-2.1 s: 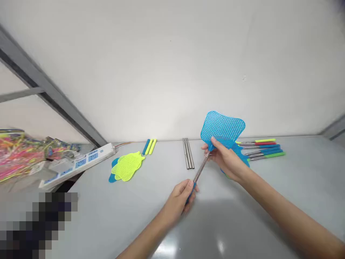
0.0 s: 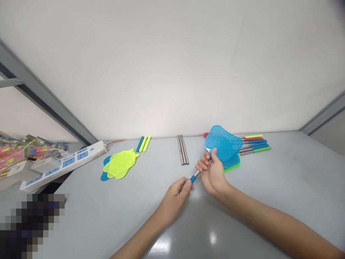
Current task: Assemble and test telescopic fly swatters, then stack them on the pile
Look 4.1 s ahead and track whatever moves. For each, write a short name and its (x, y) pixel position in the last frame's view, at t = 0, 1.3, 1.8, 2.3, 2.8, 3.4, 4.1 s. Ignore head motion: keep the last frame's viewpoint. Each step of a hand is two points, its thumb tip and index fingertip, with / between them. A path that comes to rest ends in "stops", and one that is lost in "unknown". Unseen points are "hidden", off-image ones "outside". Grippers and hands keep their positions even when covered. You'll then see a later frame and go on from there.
blue telescopic fly swatter: (209, 156) (198, 159) (190, 155) (193, 154) (192, 155) (192, 158) (191, 164)
left hand: (191, 181)/(193, 191) (179, 187)/(175, 205) (180, 184)/(183, 196) (185, 183)/(187, 195) (185, 181)/(185, 198) (189, 183)/(185, 197) (188, 184)/(188, 199)
right hand: (216, 148)/(209, 160) (194, 145)/(201, 165) (186, 143)/(195, 158) (191, 133)/(194, 150) (190, 135)/(194, 152) (190, 138)/(191, 154) (188, 143)/(191, 159)

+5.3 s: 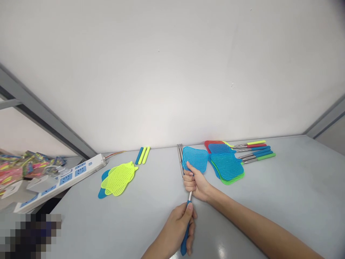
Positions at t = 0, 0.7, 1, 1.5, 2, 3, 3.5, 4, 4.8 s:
blue telescopic fly swatter: (192, 184) (192, 184) (192, 184) (192, 184) (191, 185) (202, 171) (202, 171) (201, 171) (198, 172)
left hand: (193, 203)/(197, 217) (191, 204)/(197, 217) (192, 204)/(197, 217) (193, 203)/(196, 201) (189, 200)/(196, 208) (194, 208)/(196, 223) (196, 204)/(196, 220) (197, 205)/(197, 219) (195, 207)/(200, 219)
right hand: (188, 162)/(193, 176) (188, 163)/(193, 176) (187, 163)/(192, 176) (187, 163)/(192, 176) (187, 163)/(192, 176) (198, 146)/(202, 163) (198, 146)/(201, 163) (197, 148)/(200, 164) (193, 152)/(189, 169)

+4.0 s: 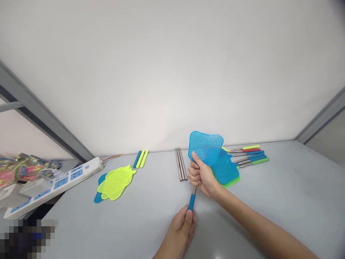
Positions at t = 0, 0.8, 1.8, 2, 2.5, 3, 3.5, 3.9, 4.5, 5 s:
blue telescopic fly swatter: (198, 175) (195, 175) (191, 186) (193, 184) (192, 177) (192, 177) (192, 179) (192, 179) (179, 186) (149, 178)
left hand: (194, 208)/(194, 223) (192, 210)/(197, 223) (202, 230)/(205, 233) (197, 224)/(202, 239) (191, 210)/(192, 227) (193, 209)/(193, 224) (193, 209)/(195, 225) (192, 208)/(198, 227) (181, 201)/(187, 196) (168, 194)/(175, 187)
right hand: (194, 152)/(197, 167) (190, 156)/(187, 172) (181, 178)/(189, 190) (184, 185)/(189, 195) (182, 171)/(183, 180) (181, 170)/(182, 178) (181, 169)/(182, 177) (180, 171)/(181, 179) (178, 177)/(175, 181) (174, 189)/(173, 205)

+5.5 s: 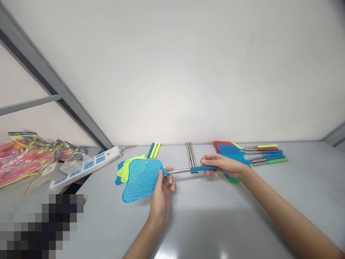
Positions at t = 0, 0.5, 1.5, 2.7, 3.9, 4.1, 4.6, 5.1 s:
blue telescopic fly swatter: (168, 173) (171, 173) (186, 187) (185, 184) (179, 172) (182, 171) (184, 173) (186, 178)
left hand: (162, 171)/(171, 169) (166, 174)/(172, 180) (186, 182)/(182, 197) (186, 182)/(185, 199) (164, 170)/(162, 184) (166, 169)/(164, 184) (175, 171)/(175, 184) (183, 175)/(183, 190)
right hand: (204, 162)/(205, 168) (201, 159)/(191, 162) (186, 181)/(193, 195) (187, 180)/(195, 191) (203, 166)/(211, 173) (204, 165)/(213, 174) (202, 167)/(210, 180) (197, 172)/(204, 186)

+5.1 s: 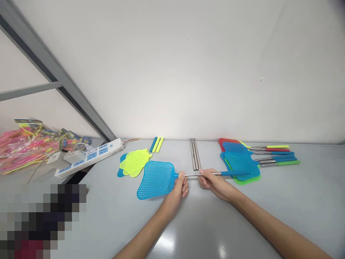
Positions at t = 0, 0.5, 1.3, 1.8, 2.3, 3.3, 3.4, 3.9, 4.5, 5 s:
blue telescopic fly swatter: (189, 175) (183, 171) (184, 168) (177, 171) (167, 177) (179, 177) (182, 179) (183, 179) (187, 169) (186, 168)
left hand: (186, 172)/(185, 187) (169, 164)/(167, 176) (163, 163)/(162, 174) (179, 169)/(182, 180) (191, 174)/(191, 189) (191, 173)/(188, 187) (192, 174)/(188, 189) (191, 175)/(188, 189) (194, 168)/(190, 179) (196, 167)/(192, 177)
right hand: (201, 170)/(207, 185) (203, 167)/(212, 177) (205, 165)/(215, 175) (202, 168)/(211, 178) (195, 175)/(200, 188) (204, 176)/(214, 189) (207, 178)/(218, 192) (209, 178)/(218, 194) (211, 174)/(217, 189) (212, 172)/(217, 187)

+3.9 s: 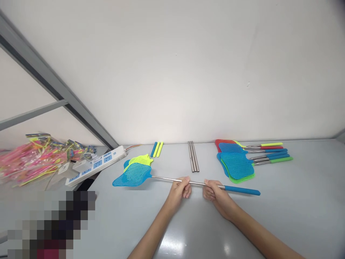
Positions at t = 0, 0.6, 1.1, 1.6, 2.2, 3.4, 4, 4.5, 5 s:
blue telescopic fly swatter: (182, 181) (186, 172) (184, 171) (182, 171) (183, 170) (175, 187) stops
left hand: (189, 177)/(187, 190) (192, 170)/(188, 181) (194, 169)/(191, 179) (194, 169)/(194, 179) (194, 168)/(195, 179) (204, 178)/(205, 193) (204, 178)/(205, 195) (203, 176)/(199, 193) (205, 178)/(208, 194)
right hand: (206, 179)/(214, 193) (208, 175)/(214, 189) (209, 173)/(214, 187) (210, 173)/(214, 186) (210, 173)/(214, 186) (209, 176)/(216, 192) (207, 180)/(213, 194) (207, 182)/(212, 196) (209, 179)/(212, 195)

